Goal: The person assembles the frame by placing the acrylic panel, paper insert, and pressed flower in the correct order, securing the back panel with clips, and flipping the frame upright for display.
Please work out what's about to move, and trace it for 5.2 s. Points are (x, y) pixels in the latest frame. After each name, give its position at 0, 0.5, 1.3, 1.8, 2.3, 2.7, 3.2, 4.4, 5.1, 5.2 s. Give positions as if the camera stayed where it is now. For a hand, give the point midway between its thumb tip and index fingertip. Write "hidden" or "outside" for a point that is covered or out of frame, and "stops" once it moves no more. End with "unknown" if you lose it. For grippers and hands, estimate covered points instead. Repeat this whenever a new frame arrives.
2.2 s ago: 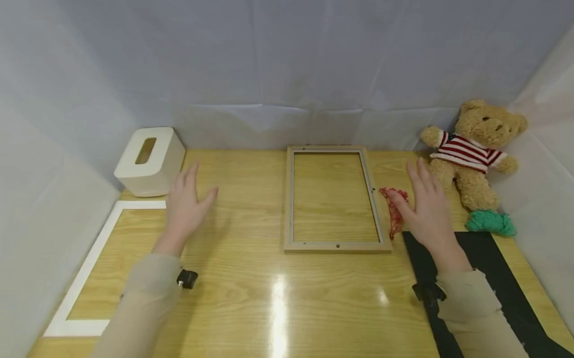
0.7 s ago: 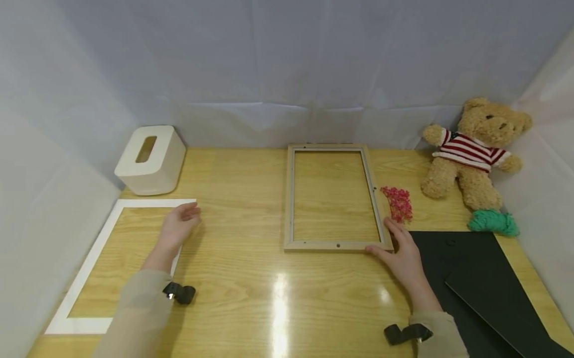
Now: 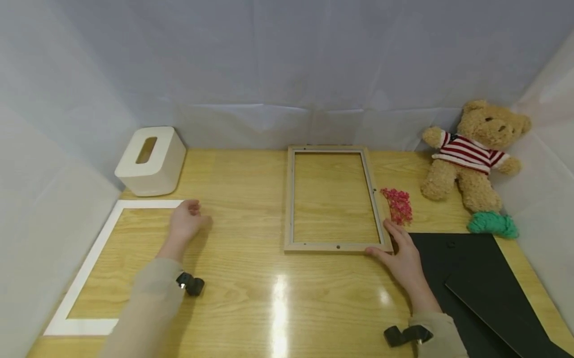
clear acrylic panel: (241, 195) (241, 195) (241, 195) (242, 194) (242, 194) (241, 191) (240, 190) (248, 197) (317, 191) (321, 189)
left hand: (199, 208) (203, 206) (207, 207) (214, 207) (213, 209) (211, 204) (207, 200) (209, 219) (270, 205) (274, 204)

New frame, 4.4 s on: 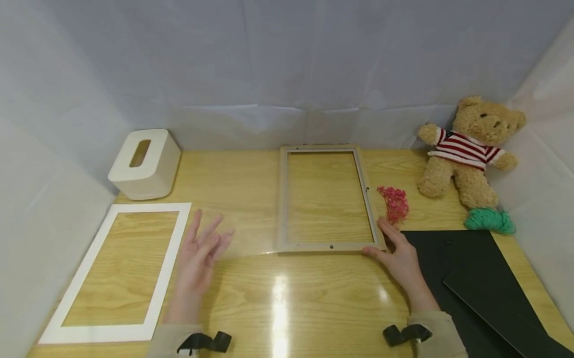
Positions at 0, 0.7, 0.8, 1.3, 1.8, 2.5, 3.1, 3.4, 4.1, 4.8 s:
clear acrylic panel: (244, 198) (313, 191) (318, 189) (322, 188) (322, 188) (323, 193) stops
left hand: (205, 221) (266, 206) (270, 205) (280, 200) (281, 202) (282, 204) (282, 209) (281, 211) (274, 213) (266, 227)

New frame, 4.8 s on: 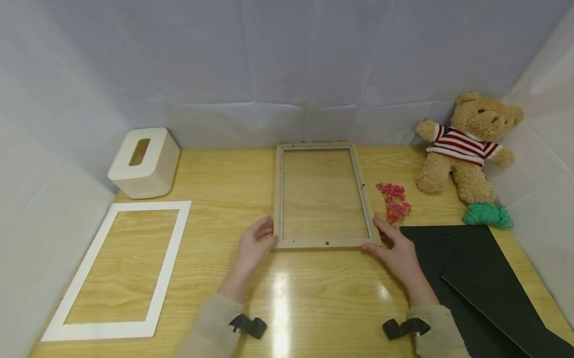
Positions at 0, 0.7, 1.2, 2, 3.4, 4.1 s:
white paper mat insert: (123, 262) (123, 262) (123, 262) (121, 262) (136, 206) (183, 184)
left hand: (266, 224) (190, 227) (162, 234) (169, 249) (126, 221) (124, 197)

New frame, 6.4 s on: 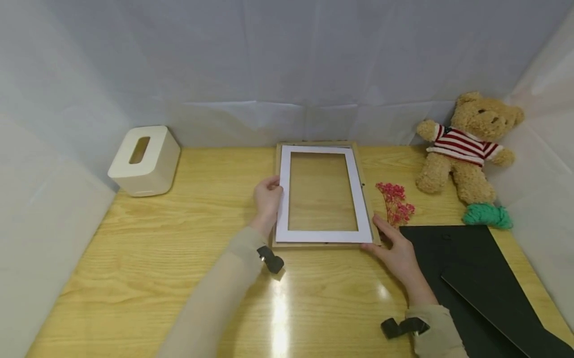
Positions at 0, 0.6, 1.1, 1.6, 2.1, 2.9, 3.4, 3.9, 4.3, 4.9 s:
left hand: (274, 184) (280, 189) (280, 189) (282, 189) (287, 178) (281, 165) (279, 152) (280, 156) (275, 153) (266, 200)

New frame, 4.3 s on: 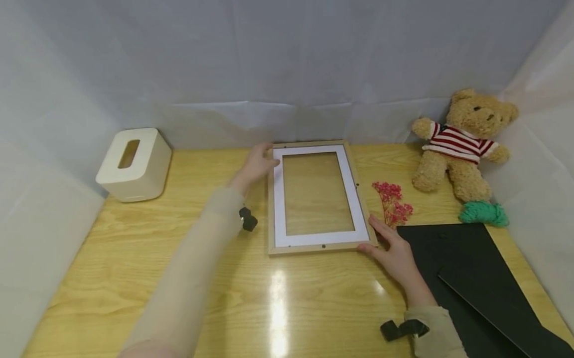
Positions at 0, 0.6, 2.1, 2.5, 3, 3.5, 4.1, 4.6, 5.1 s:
pink pressed flower sprig: (391, 201) (391, 201) (391, 200) (389, 199) (383, 198) (385, 191) (333, 176) (315, 184) (313, 185)
left hand: (269, 154) (261, 203) (266, 228) stops
right hand: (355, 230) (355, 230) (371, 228) (377, 223) (374, 224) (376, 219) (329, 206) (311, 205) (311, 203)

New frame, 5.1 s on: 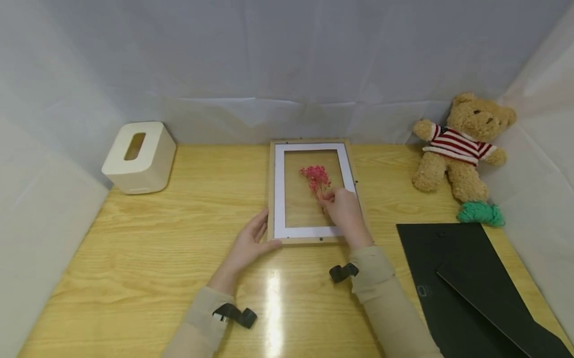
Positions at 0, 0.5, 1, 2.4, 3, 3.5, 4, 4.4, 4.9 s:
black back panel with stand: (473, 284) (473, 284) (473, 284) (473, 284) (472, 287) (455, 283) (439, 270) (415, 257) (381, 241)
left hand: (268, 224) (268, 223) (269, 223) (269, 223) (269, 223) (269, 223) (269, 222) (286, 223) (330, 244)
right hand: (313, 199) (322, 208) (333, 209) (438, 270) (448, 281) (434, 275) (420, 261) (401, 249) (372, 230)

